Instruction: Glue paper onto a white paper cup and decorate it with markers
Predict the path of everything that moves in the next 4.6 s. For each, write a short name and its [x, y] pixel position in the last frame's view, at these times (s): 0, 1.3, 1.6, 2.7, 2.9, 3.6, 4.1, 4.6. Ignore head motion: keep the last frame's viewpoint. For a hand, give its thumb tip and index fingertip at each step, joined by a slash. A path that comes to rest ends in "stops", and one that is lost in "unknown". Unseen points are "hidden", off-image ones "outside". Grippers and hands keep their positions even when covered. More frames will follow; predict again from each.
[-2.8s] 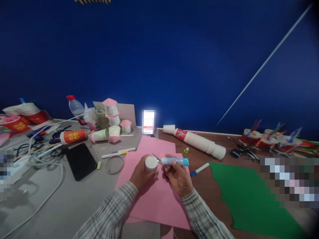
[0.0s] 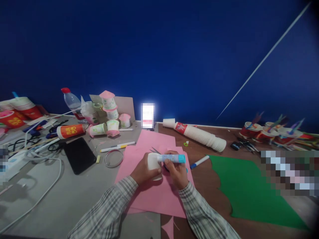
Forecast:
blue liquid glue tube: [171, 158] hidden [172, 157] [178, 153] [175, 154] [173, 156] [170, 161] [172, 157]

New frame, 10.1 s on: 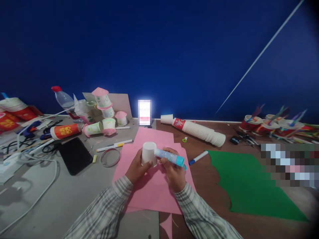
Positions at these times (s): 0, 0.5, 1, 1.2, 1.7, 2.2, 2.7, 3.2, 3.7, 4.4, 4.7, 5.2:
white paper cup: [149, 154] [151, 157] [152, 161] [153, 163] [152, 158] [150, 158] [152, 161] [149, 158] [149, 157] [151, 157] [151, 158] [149, 155]
blue liquid glue tube: [169, 157] [171, 156] [174, 152] [173, 151] [174, 151] [169, 155] [172, 153] [175, 149] [172, 151] [169, 155] [171, 153] [175, 149]
left hand: [152, 162]/[150, 149] [154, 164]/[153, 151] [155, 168]/[158, 158] [154, 170]/[159, 160] [149, 162]/[155, 150] [155, 166]/[152, 150] [155, 170]/[155, 155] [149, 165]/[151, 151] [147, 161]/[153, 150] [153, 164]/[152, 150] [154, 165]/[152, 150] [149, 162]/[148, 149]
right hand: [163, 158]/[165, 150] [164, 158]/[166, 150] [168, 153]/[168, 147] [168, 151]/[168, 147] [172, 151]/[169, 146] [163, 156]/[165, 149] [165, 154]/[166, 149] [176, 148]/[171, 150] [171, 152]/[168, 146] [163, 156]/[165, 148] [164, 154]/[166, 147] [176, 148]/[172, 150]

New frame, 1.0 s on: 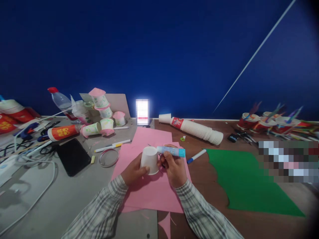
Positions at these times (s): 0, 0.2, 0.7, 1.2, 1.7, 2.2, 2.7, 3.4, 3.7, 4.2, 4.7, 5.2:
white paper cup: [150, 160] [150, 163] [149, 158] [148, 158] [149, 160] [147, 158] [146, 157] [148, 157] [148, 158] [146, 155] [146, 154] [144, 152]
left hand: [152, 167]/[156, 158] [151, 169]/[157, 159] [147, 161]/[152, 150] [153, 165]/[150, 150] [153, 169]/[153, 154] [146, 164]/[148, 150] [144, 161]/[150, 150] [151, 163]/[150, 150] [151, 165]/[150, 150] [146, 162]/[146, 148] [148, 161]/[144, 147] [148, 160]/[141, 146]
right hand: [165, 152]/[166, 147] [165, 150]/[165, 146] [169, 150]/[167, 146] [160, 155]/[162, 148] [162, 153]/[163, 148] [173, 147]/[168, 150] [168, 151]/[166, 145] [160, 155]/[163, 147] [162, 153]/[163, 147] [173, 147]/[170, 149] [172, 146]/[169, 150] [169, 146]/[167, 152]

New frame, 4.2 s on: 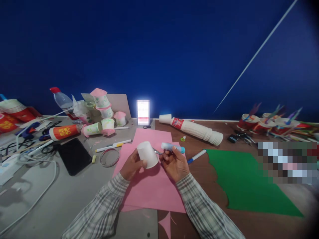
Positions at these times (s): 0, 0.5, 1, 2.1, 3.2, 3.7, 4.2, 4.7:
white paper cup: [147, 155] [147, 153] [145, 152] [138, 148] [142, 153] stops
blue liquid glue tube: [173, 148] [172, 148] [171, 149] [154, 154] [164, 150] [187, 144] [190, 142] [176, 150]
small blue glue cap: [183, 166] [183, 166] [183, 166] [183, 166] [183, 166] [178, 164] [174, 162] [155, 150]
left hand: [147, 162]/[147, 148] [149, 161]/[145, 147] [149, 160]/[142, 146] [142, 155]/[134, 142] [148, 162]/[138, 144] [174, 176]/[184, 166] [175, 162]/[174, 155] [151, 148]/[154, 143]
right hand: [174, 147]/[170, 149] [173, 146]/[169, 150] [170, 146]/[167, 152] [146, 170]/[148, 153] [155, 160]/[161, 143] [178, 149]/[184, 135] [184, 149]/[189, 134] [184, 154]/[174, 146]

